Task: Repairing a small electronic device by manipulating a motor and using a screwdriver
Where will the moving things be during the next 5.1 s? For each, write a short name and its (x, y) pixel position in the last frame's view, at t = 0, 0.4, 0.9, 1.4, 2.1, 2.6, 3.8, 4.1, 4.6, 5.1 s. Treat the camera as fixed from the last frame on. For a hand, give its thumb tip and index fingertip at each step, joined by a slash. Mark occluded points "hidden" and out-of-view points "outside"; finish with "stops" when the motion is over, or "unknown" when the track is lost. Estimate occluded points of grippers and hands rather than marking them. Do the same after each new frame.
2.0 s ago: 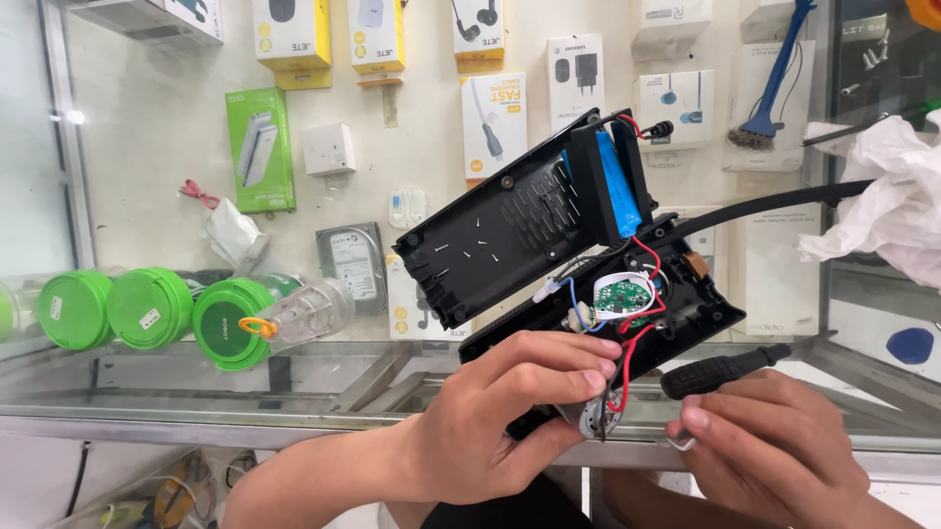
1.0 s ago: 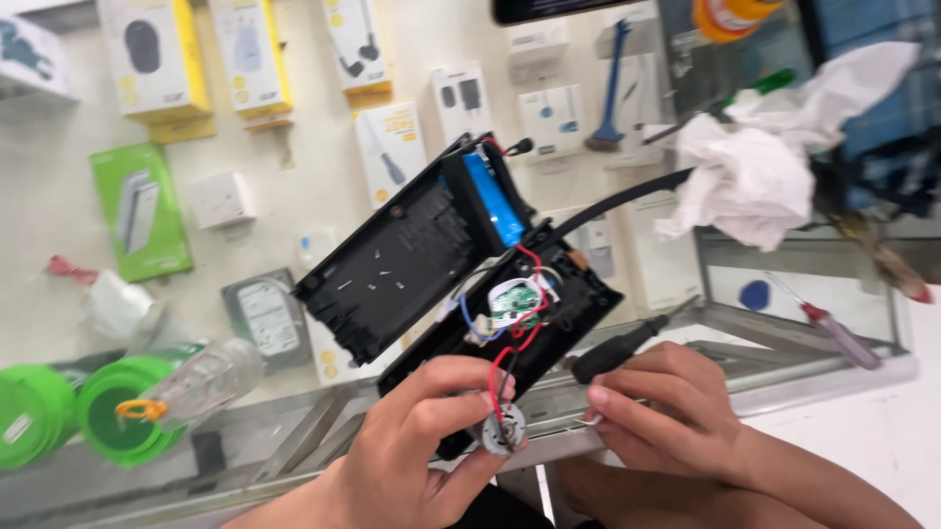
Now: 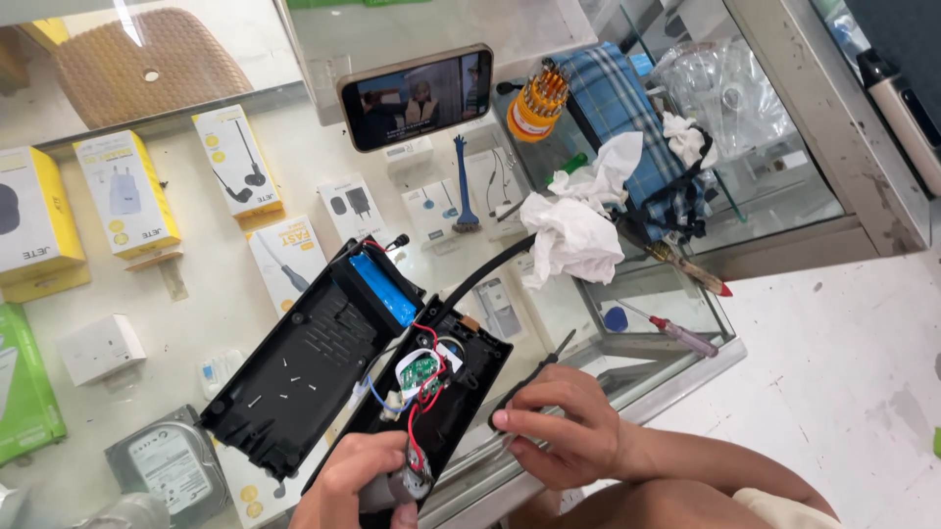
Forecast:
small silver cylindrical motor: (397, 483) (406, 481) (410, 469) (408, 471) (397, 474) (391, 471) (417, 479) (417, 475) (410, 485) (406, 488)
curved metal tweezers: hidden hidden hidden (509, 446) (505, 449) (504, 449) (506, 448) (506, 448) (492, 438) (486, 439)
left hand: (405, 489)/(393, 453) (399, 490)/(407, 466) (429, 479)/(418, 427) (409, 468)/(424, 435) (396, 482)/(415, 437) (397, 487)/(402, 432) (432, 493)/(416, 446) (424, 486)/(414, 444) (414, 505)/(429, 445) (413, 509)/(429, 452)
right hand: (515, 436)/(499, 416) (523, 424)/(506, 408) (513, 432)/(500, 422) (517, 439)/(501, 421) (517, 441)/(498, 422) (514, 439)/(497, 421) (514, 441)/(498, 423) (512, 448)/(497, 425) (492, 454)/(475, 445) (485, 454)/(468, 444)

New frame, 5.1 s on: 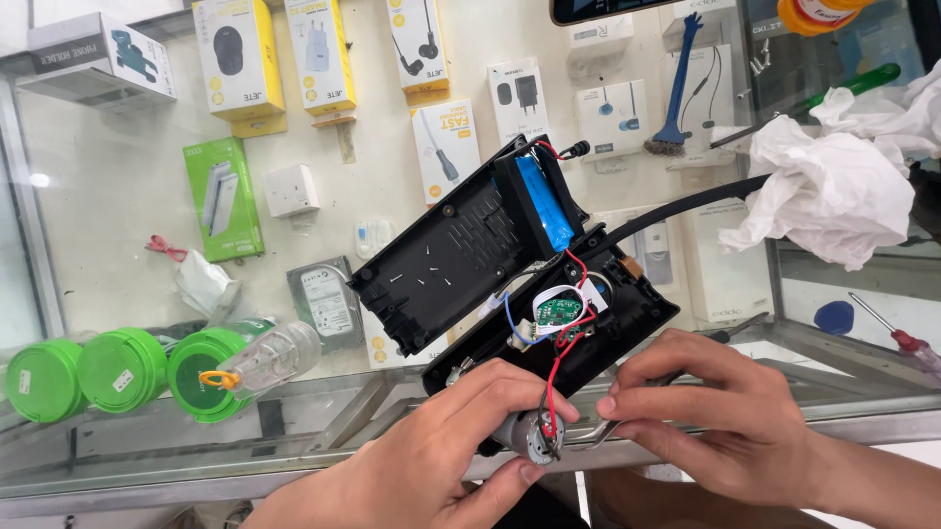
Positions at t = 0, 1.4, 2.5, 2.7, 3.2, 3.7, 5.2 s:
curved metal tweezers: (629, 411) (602, 430) (604, 429) (602, 432) (610, 419) (598, 420) (587, 436)
left hand: (535, 459)/(566, 408) (531, 473)/(566, 427) (526, 471)/(562, 432) (524, 469)/(561, 426) (521, 470)/(551, 416) stops
right hand: (623, 426)/(606, 408) (619, 419)/(597, 423) (620, 428)/(595, 415) (617, 434)/(594, 415) (616, 419)/(591, 409) (609, 417)/(589, 410) (604, 433)/(586, 425)

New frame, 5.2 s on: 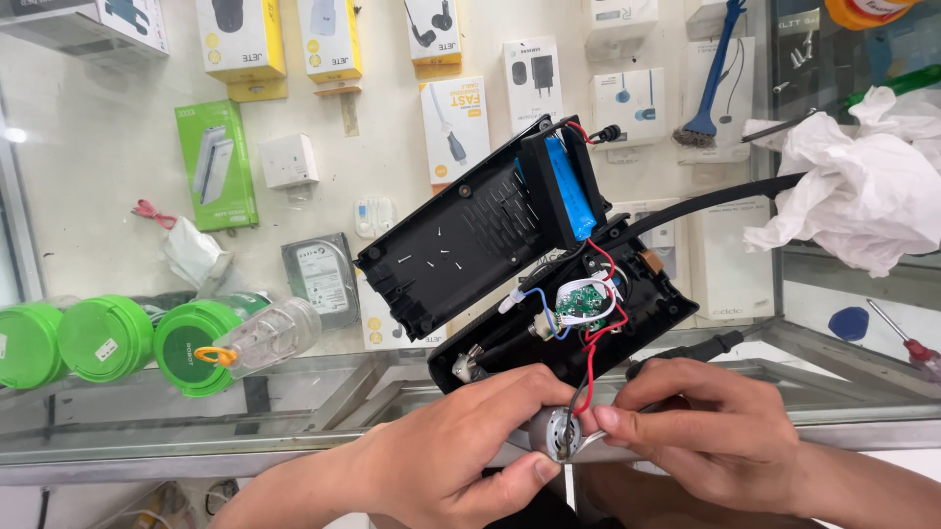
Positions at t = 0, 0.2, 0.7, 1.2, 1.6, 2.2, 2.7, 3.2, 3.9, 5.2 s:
curved metal tweezers: (606, 432) (621, 421) (599, 435) (596, 435) (595, 435) (600, 435) (600, 435) (602, 436) (601, 441) (641, 426)
left hand: (549, 462)/(576, 407) (547, 460)/(578, 416) (545, 460)/(576, 420) (545, 460)/(575, 413) (545, 463)/(576, 414) (550, 462)/(584, 414) (553, 464)/(583, 413) (555, 466)/(586, 414) (554, 467)/(582, 422) (555, 486)/(580, 427)
right hand: (622, 430)/(606, 421) (627, 426)/(606, 420) (628, 435)/(610, 421) (622, 433)/(604, 423) (622, 432)/(602, 423) (627, 429)/(604, 423) (636, 430)/(603, 422) (635, 433)/(608, 425) (633, 437)/(606, 428) (643, 426)/(639, 408)

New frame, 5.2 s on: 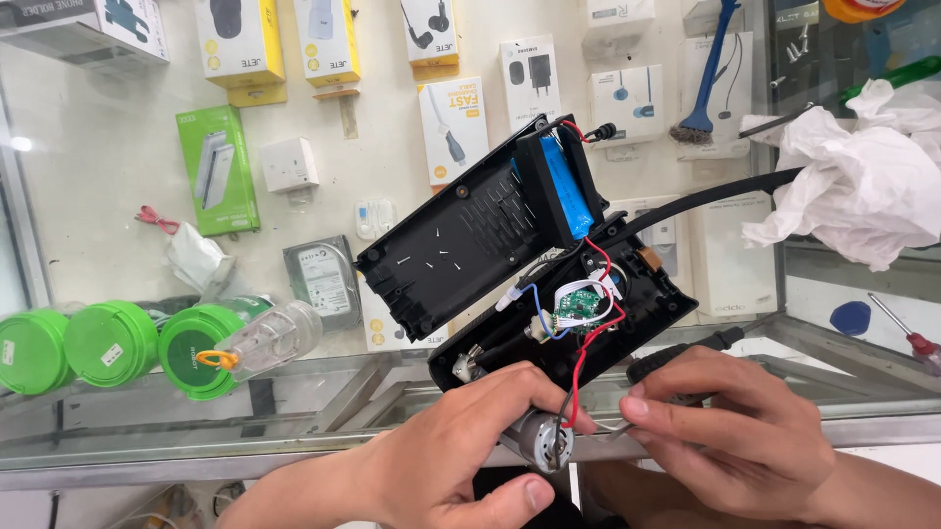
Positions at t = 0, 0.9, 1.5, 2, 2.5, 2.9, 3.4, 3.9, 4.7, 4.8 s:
curved metal tweezers: (635, 422) (627, 417) (649, 406) (638, 412) (620, 415) (617, 417) (617, 422) (631, 411) (619, 409) (623, 408)
left hand: (548, 483)/(574, 424) (540, 462)/(562, 403) (546, 459)/(528, 407) (545, 456)/(528, 411) (544, 450)/(525, 402) (543, 450)/(526, 400) (544, 453)/(523, 407) (546, 466)/(533, 414) (536, 454)/(521, 399) (537, 460)/(523, 407)
right hand: (638, 422)/(633, 404) (620, 421)/(628, 400) (619, 429)/(606, 409) (608, 423)/(593, 411) (604, 410)/(592, 397) (609, 411)/(594, 397) (612, 414)/(601, 402) (613, 424)/(593, 415) (593, 411)/(585, 400) (599, 414)/(590, 403)

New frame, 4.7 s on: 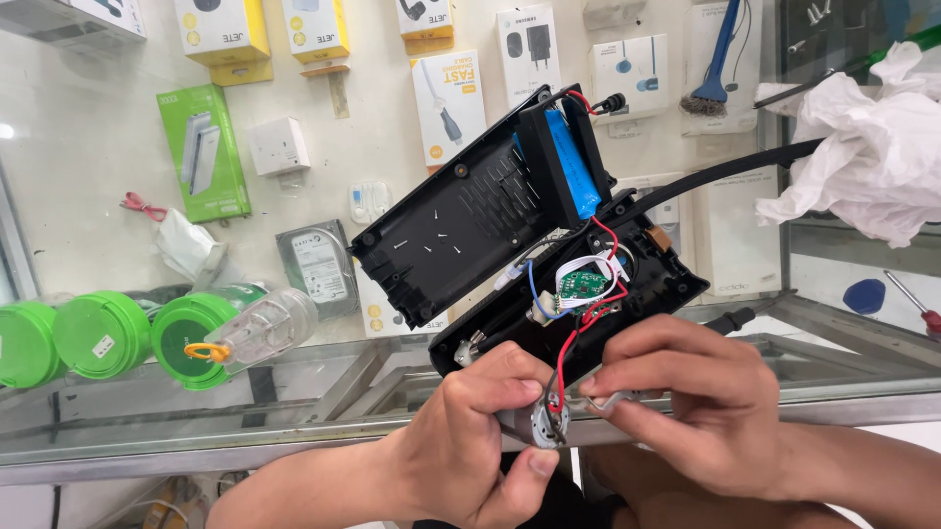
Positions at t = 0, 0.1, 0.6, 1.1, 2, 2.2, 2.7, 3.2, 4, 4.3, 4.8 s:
small silver cylindrical motor: (540, 422) (540, 427) (536, 427) (545, 417) (538, 416) (539, 412) (549, 409) (572, 410) (570, 401) stops
curved metal tweezers: (628, 397) (631, 396) (632, 389) (631, 386) (613, 448) (604, 438) (603, 430) (612, 416) (615, 412) (611, 407) (604, 401)
left hand: (543, 446)/(527, 390) (545, 452)/(529, 399) (545, 446)/(527, 401) (557, 443)/(529, 397) (535, 434)/(526, 395) (534, 432)/(525, 391) (544, 429)/(529, 392) (557, 427)/(543, 408) (555, 404)/(534, 416) (553, 401)/(534, 419) (552, 405)/(546, 416)
right hand: (601, 399)/(592, 387) (608, 402)/(598, 391) (601, 406)/(593, 397) (596, 393)/(593, 384) (616, 450)/(616, 414) (601, 442)/(611, 408) (613, 432)/(622, 404) (616, 455)/(626, 418) (627, 416)/(631, 393) (623, 413)/(628, 393) (632, 409)/(623, 393)

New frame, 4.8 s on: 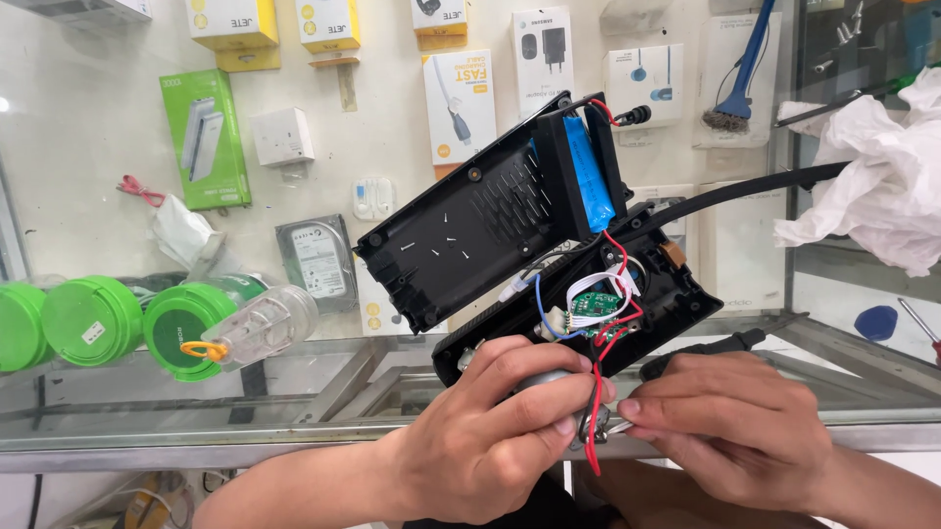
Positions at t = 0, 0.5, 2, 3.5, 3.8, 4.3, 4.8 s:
small silver cylindrical motor: (579, 416) (577, 428) (544, 414) (552, 436) (558, 438) (543, 437) (539, 440)
curved metal tweezers: (622, 426) (652, 452) (848, 289) stops
red and yellow screwdriver: hidden hidden (900, 305) (695, 454) (694, 452) (623, 451) (585, 438)
left hand: (563, 424)/(558, 437) (571, 438)/(567, 423) (554, 441)/(546, 395) (554, 444)/(555, 422) (561, 444)/(561, 419) (522, 411)/(551, 385) (557, 406)/(540, 407)
right hand: (641, 430)/(633, 413) (647, 453)/(631, 427) (920, 306)/(919, 276) (666, 436)/(617, 435) (652, 433)/(612, 432) (612, 452)/(588, 421) (589, 434)/(590, 432)

